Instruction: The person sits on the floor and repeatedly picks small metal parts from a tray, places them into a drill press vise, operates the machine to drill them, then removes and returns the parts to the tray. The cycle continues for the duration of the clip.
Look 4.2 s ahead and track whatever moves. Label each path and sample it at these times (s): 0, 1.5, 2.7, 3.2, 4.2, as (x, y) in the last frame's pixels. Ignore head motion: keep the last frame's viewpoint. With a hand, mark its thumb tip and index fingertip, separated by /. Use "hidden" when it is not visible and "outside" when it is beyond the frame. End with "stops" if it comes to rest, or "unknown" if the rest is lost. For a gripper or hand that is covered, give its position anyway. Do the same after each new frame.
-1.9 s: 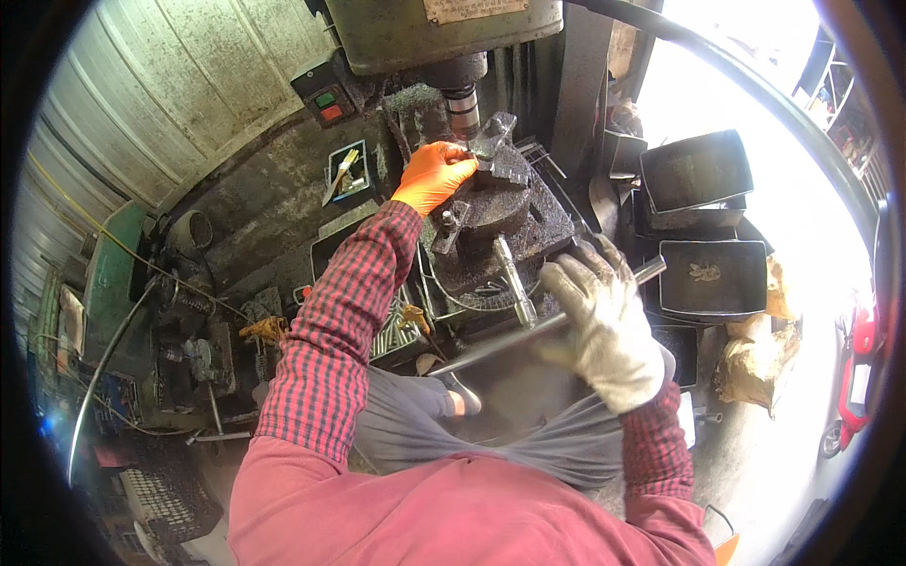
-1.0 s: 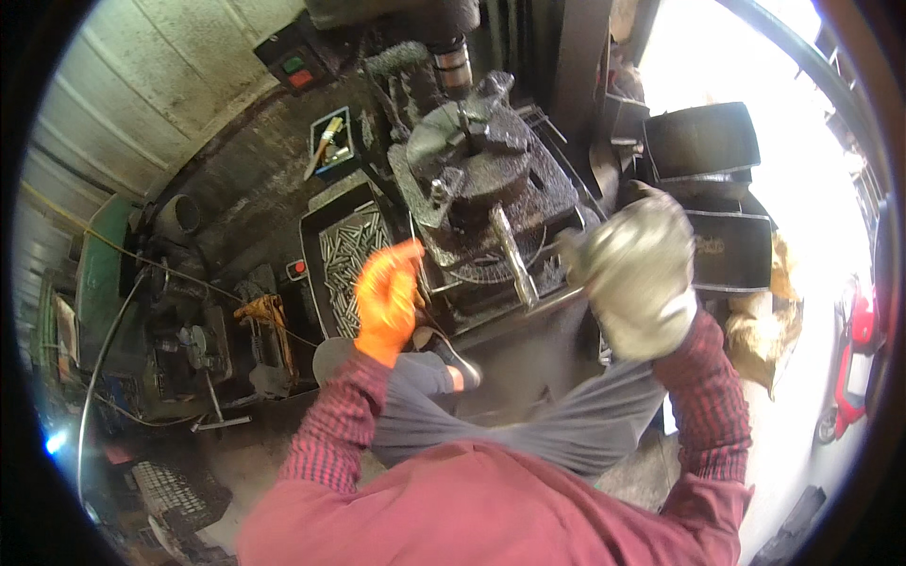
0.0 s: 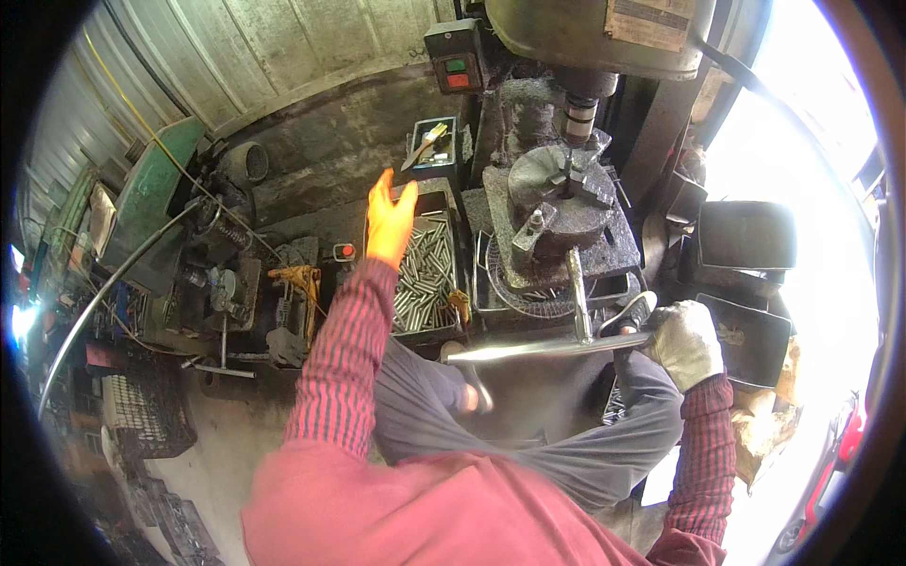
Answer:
long steel drill press feed lever: (807, 149) (807, 149) (814, 244) (809, 242) (790, 247)
small wooden-handled brush: (423, 146) (540, 152) (420, 148) stops
left hand: (412, 189)/(392, 175) (499, 163)/(504, 153) (359, 243)/(342, 243) (370, 262)/(356, 261) (368, 268)/(355, 266)

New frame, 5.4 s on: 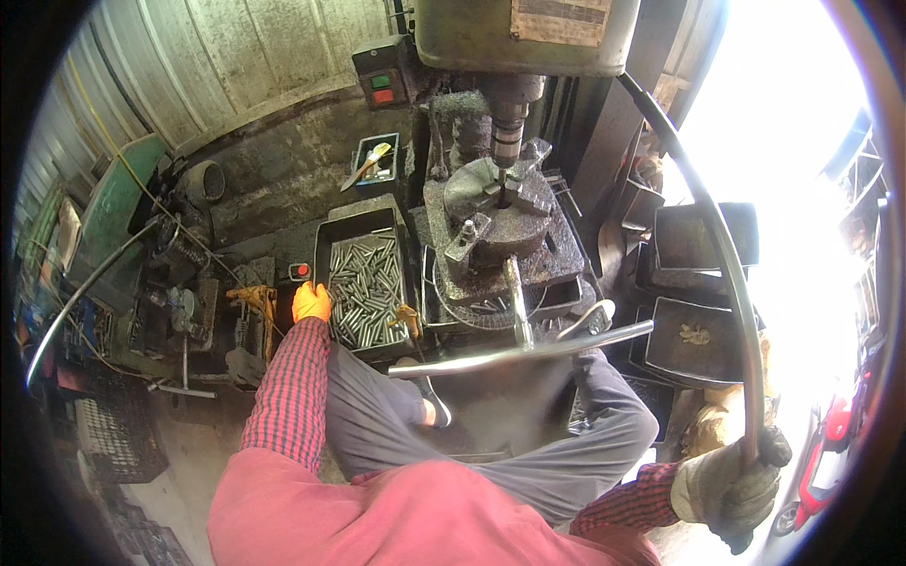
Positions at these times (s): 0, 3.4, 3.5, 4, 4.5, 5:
long steel drill press feed lever: (725, 243) hidden hidden (815, 202) stops
small steel pin: hidden (307, 239) (291, 236) (285, 247) (253, 264) (413, 308)
left hand: (321, 285)/(309, 283) (302, 246)/(303, 250) (286, 242)/(288, 245) (288, 244)/(293, 235) (256, 262)/(260, 251) (416, 314)/(421, 313)

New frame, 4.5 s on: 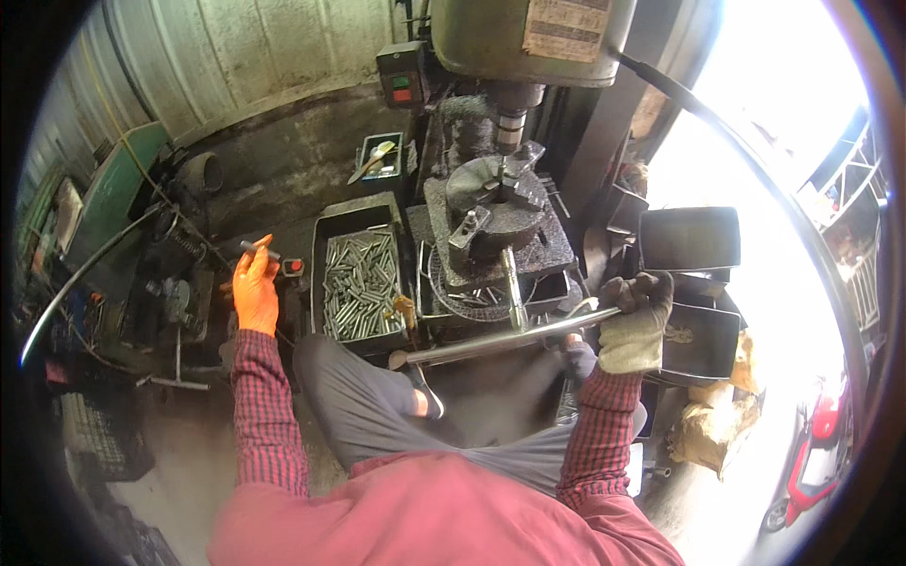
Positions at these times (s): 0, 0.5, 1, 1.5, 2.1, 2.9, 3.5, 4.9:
steel T-handle chuck wrench: (521, 335) (519, 337) (508, 307) (511, 337) (506, 340) (513, 337) (521, 327) (513, 337)
small steel pin: (259, 250) (414, 294) (371, 279) (329, 264) (488, 161) (500, 170) (502, 172) (499, 182)
left hand: (262, 248)/(266, 238) (416, 301)/(421, 301) (467, 318)/(465, 321) (331, 264)/(326, 248) (485, 163)/(489, 160) (499, 181)/(492, 179) (503, 183)/(495, 176) (398, 337)/(410, 348)
right hand: (673, 281)/(650, 281) (668, 285)/(636, 302) (567, 261)/(542, 275) (499, 336)/(512, 319) (497, 354)/(518, 318) (454, 373)/(464, 322) (496, 342)/(501, 296) (575, 335)/(591, 316)

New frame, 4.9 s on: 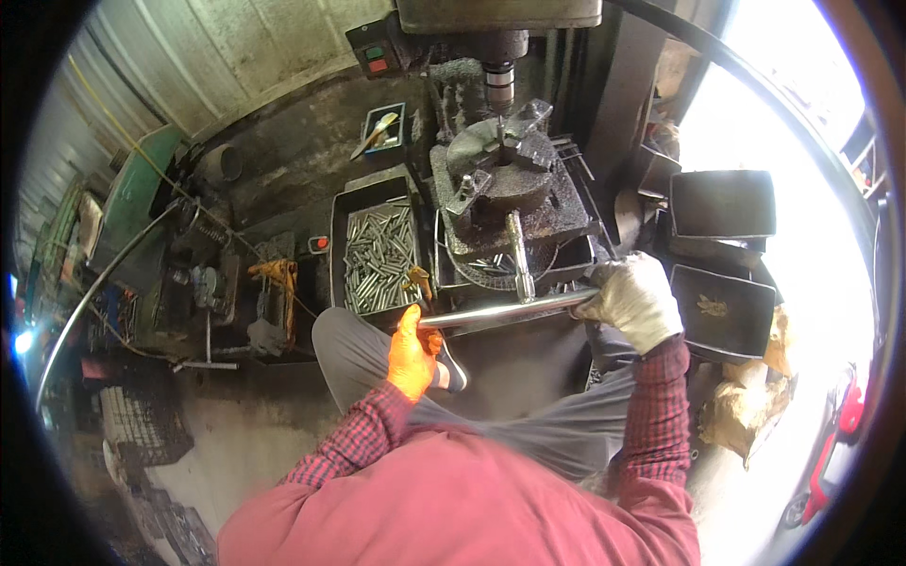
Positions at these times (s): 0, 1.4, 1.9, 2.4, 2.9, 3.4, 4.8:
long steel drill press feed lever: (796, 125) (775, 211) (765, 219) (756, 223) (745, 223) (738, 226) (772, 218)
left hand: (409, 309)/(421, 320) (420, 311)/(442, 322) (391, 300)/(417, 306) (388, 291)/(413, 298) (389, 289)/(414, 295) (389, 286)/(411, 290) (442, 310)/(447, 306)
right hand: (589, 307)/(607, 286) (832, 428)/(819, 461) (813, 431)/(801, 460) (802, 429)/(792, 458) (758, 537)/(750, 513) (742, 551)/(739, 515) (845, 428)/(816, 449)

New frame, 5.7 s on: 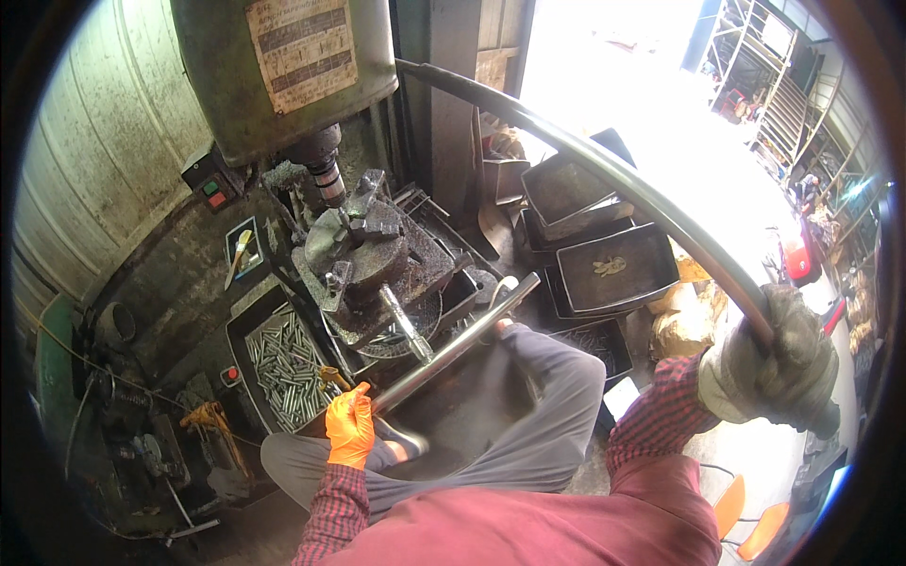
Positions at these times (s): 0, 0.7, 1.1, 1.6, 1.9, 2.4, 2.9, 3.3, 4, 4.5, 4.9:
long steel drill press feed lever: (634, 190) (638, 158) (654, 136) (634, 125) stops
small steel pin: (344, 221) (344, 221) (344, 221) (344, 221) (344, 221) (343, 215) (341, 216) (327, 216) (323, 202) (342, 211) (347, 215)
left hand: (363, 397)/(366, 389) (374, 400)/(371, 387) (397, 418)/(377, 384) (402, 406)/(397, 400) (425, 397)/(413, 368) (353, 219)/(344, 223) (345, 223)/(339, 224) (317, 211)/(316, 211) (325, 205)/(326, 202) (347, 219)/(343, 217) (350, 224)/(348, 224)
right hand: (806, 297)/(785, 323) (836, 275)/(840, 292) (838, 263)/(855, 271) (546, 241)/(505, 271) (487, 238)/(451, 293) (353, 428)/(349, 351) (383, 432)/(348, 396) (505, 349)/(517, 308) (501, 374)/(511, 335) (475, 369)/(483, 328) (370, 444)/(359, 395)

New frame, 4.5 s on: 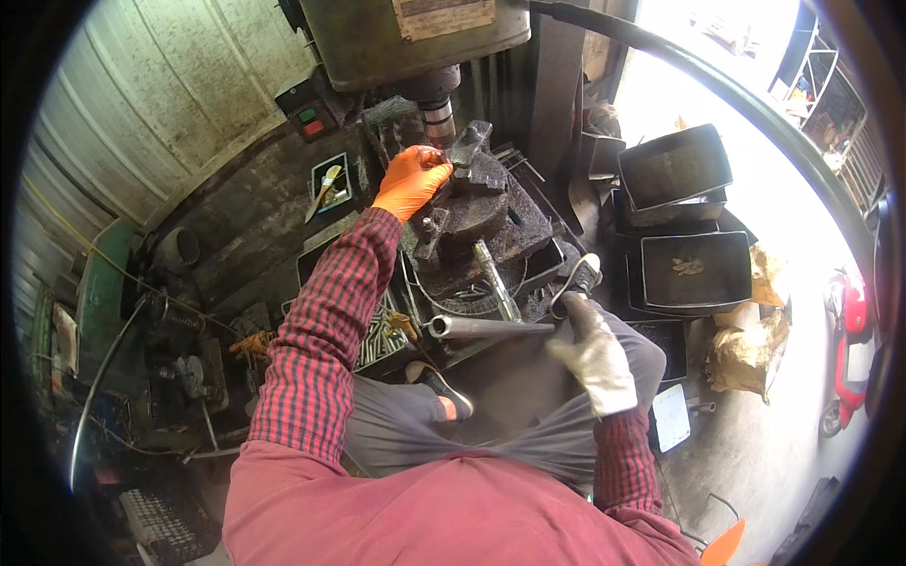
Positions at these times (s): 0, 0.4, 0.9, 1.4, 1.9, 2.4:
left hand: (448, 167)/(443, 165) (451, 172)/(448, 172) (453, 173)/(451, 174) (439, 173)/(425, 149) (432, 350)/(441, 372) (397, 339)/(397, 351)
right hand: (552, 343)/(568, 302) (436, 402)/(434, 350) (443, 366)/(438, 348) (557, 288)/(556, 286) (581, 270)/(588, 254) (586, 287)/(582, 281)

